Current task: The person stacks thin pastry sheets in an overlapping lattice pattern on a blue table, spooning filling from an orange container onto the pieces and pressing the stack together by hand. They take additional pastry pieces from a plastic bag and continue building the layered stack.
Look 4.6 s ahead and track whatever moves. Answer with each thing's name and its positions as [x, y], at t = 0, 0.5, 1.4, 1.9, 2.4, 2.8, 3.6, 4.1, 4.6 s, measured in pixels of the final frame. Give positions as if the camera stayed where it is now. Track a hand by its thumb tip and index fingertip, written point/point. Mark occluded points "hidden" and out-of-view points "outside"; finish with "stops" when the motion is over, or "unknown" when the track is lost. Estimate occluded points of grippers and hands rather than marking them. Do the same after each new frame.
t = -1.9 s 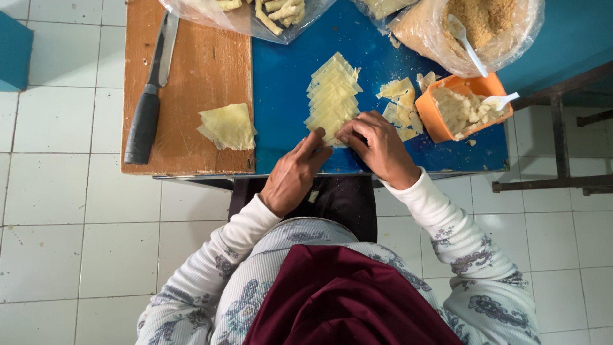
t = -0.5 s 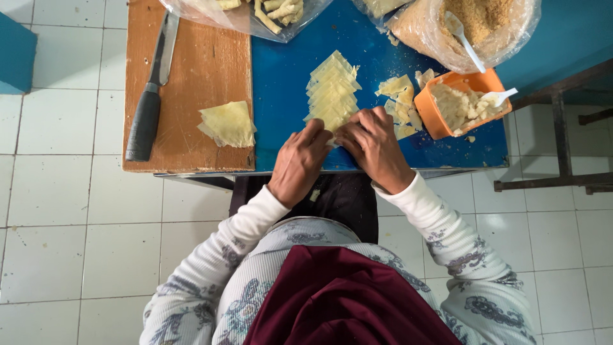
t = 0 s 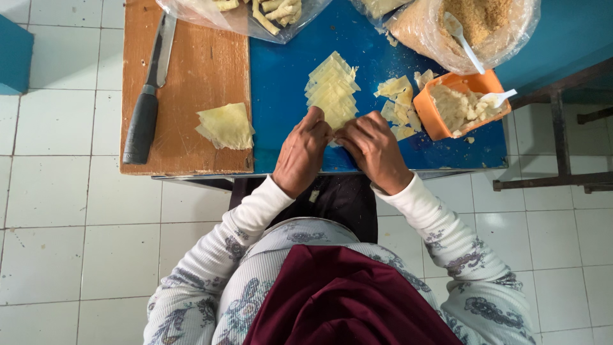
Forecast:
white plastic spoon: [463, 40] [463, 40] [463, 40] [463, 40] [463, 40] [463, 40] [473, 49] [474, 45] [354, 131]
thin yellow pastry sheet: [332, 132] [328, 135] [334, 96] [325, 43] outside hidden hidden hidden hidden
left hand: [328, 137]/[326, 134] [315, 165]/[326, 142] [337, 170]/[337, 143] [338, 172]/[340, 145] [338, 172]/[339, 148] [336, 171]/[338, 148] [319, 142]/[307, 131] [316, 134]/[312, 135] [315, 134]/[312, 130]
right hand: [338, 139]/[339, 132] [347, 144]/[337, 125] [329, 92]/[323, 55] unknown

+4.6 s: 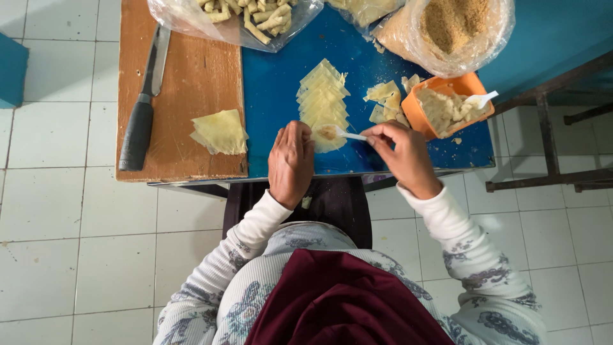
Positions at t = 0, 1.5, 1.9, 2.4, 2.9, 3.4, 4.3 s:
white plastic spoon: [346, 135] [453, 53] stops
left hand: [308, 139]/[305, 135] [305, 141]/[301, 142] [310, 140]/[304, 140] [312, 140]/[307, 131] [323, 143]/[317, 129] [314, 132]/[318, 132] [317, 130]/[316, 128]
right hand: [370, 137]/[366, 131] [441, 79]/[435, 72] [346, 141]/[351, 137] [344, 137]/[351, 137] [341, 145]/[336, 136] [334, 131]/[337, 127] [334, 137]/[330, 127]

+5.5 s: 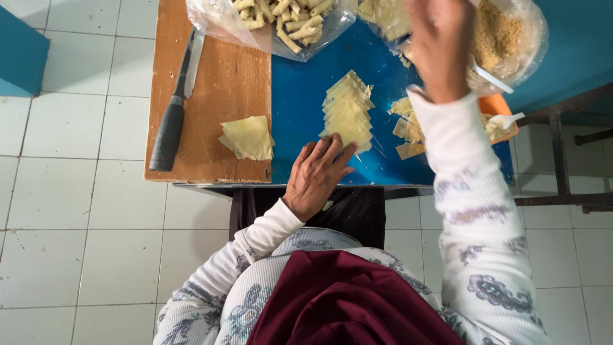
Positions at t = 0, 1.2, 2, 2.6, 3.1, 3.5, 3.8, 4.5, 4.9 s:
white plastic spoon: [482, 73] [499, 63] [434, 100] [362, 141] [405, 124] [475, 55] [478, 64] stops
left hand: [352, 169]/[353, 140] [346, 168]/[349, 143] [326, 151]/[314, 143] [323, 141]/[318, 138] [327, 136]/[323, 140] [332, 138]/[333, 129] [338, 153]/[336, 133] [343, 160]/[339, 135] [344, 162]/[342, 135]
right hand: outside [514, 87]/[511, 86] [460, 118]/[454, 109] [386, 149]/[382, 141] [430, 145]/[432, 136] [483, 67]/[478, 53] [367, 149]/[374, 139] [360, 152]/[362, 135] [359, 151]/[357, 139]

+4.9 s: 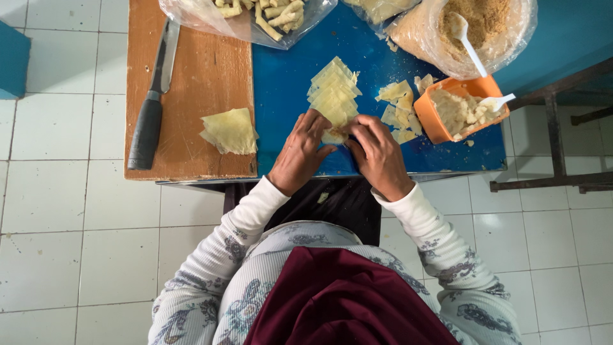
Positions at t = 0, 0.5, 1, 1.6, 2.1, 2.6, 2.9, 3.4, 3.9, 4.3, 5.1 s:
white plastic spoon: [467, 45] [467, 45] [467, 45] [467, 45] [467, 45] [467, 45] [467, 45] [466, 43] [463, 48] [466, 48] [366, 109]
thin yellow pastry sheet: [335, 129] [336, 125] [333, 128] [333, 127] [331, 117] [333, 103] [333, 8] hidden hidden hidden hidden
left hand: [334, 153]/[331, 125] [326, 123]/[325, 123] [332, 132]/[328, 126] [330, 117]/[326, 118] [326, 142]/[327, 125] [340, 155]/[338, 126] [340, 153]/[339, 125] [339, 153]/[343, 128] [338, 153]/[343, 128] [337, 154]/[342, 129] [316, 130]/[302, 119]
right hand: [350, 141]/[346, 129] [347, 122]/[349, 115] [339, 131]/[340, 123] [338, 127]/[341, 117] [349, 125]/[338, 103] [333, 108]/[325, 76] [334, 0]/outside [476, 68]/[487, 57] [477, 67]/[479, 56] [480, 65]/[478, 56] [387, 118]/[383, 112]

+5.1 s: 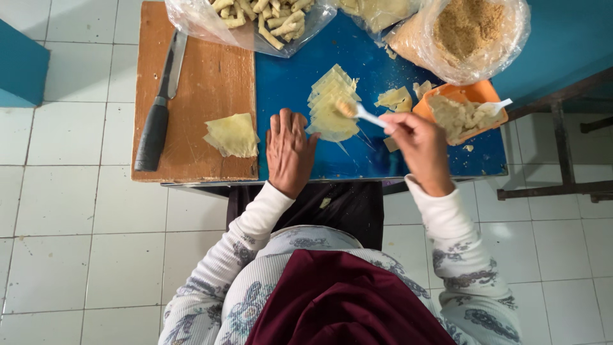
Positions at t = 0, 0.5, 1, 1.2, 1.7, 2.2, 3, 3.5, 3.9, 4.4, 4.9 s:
white plastic spoon: [367, 115] [351, 128] [470, 59] [463, 41] [461, 53] stops
thin yellow pastry sheet: [334, 124] [334, 124] [336, 124] [339, 124] [339, 125] [336, 128] [335, 123] [336, 123] [335, 123] [332, 122] [330, 105]
left hand: [318, 135]/[304, 125] [315, 127]/[310, 131] [320, 126]/[317, 122] [328, 131]/[322, 122] [331, 145]/[326, 121] [335, 148]/[332, 122] [327, 119]/[328, 119] [335, 128]/[330, 122] [331, 121]/[328, 120] [323, 118]/[326, 113] [333, 141]/[333, 119]
right hand: [388, 124]/[384, 118] [378, 134]/[372, 128] [498, 77]/[492, 70] [478, 44]/[481, 40] [357, 136]/[362, 126] [351, 140]/[346, 125] [344, 125]/[340, 120] [341, 124]/[342, 120] [339, 125]/[344, 119] [341, 124]/[340, 117] [352, 108]/[334, 81]

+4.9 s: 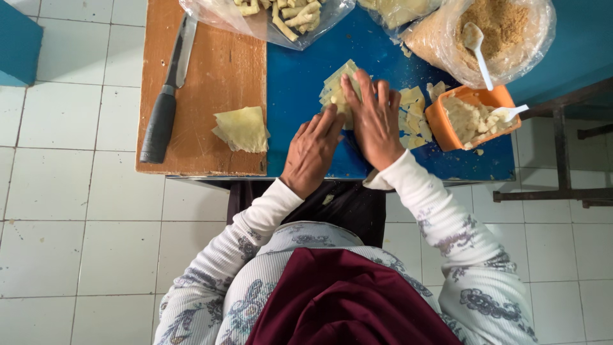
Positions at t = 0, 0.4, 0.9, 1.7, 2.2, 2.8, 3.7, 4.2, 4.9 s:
white plastic spoon: [479, 56] [479, 56] [479, 56] [481, 57] [486, 57] [484, 57] [485, 53] [378, 106] [368, 116]
left hand: [339, 138]/[341, 116] [349, 145]/[347, 117] [350, 145]/[353, 117] [345, 146]/[351, 121] [343, 145]/[349, 120] [342, 143]/[349, 120] [337, 135]/[338, 116] [327, 123]/[313, 114] [326, 115]/[322, 113]
right hand: [360, 104]/[344, 76] [341, 100]/[329, 64] outside [497, 75]/[498, 67] [505, 71]/[502, 63] [504, 74]/[503, 67] [505, 68]/[502, 58] [401, 113]/[398, 107] [395, 121]/[391, 118]

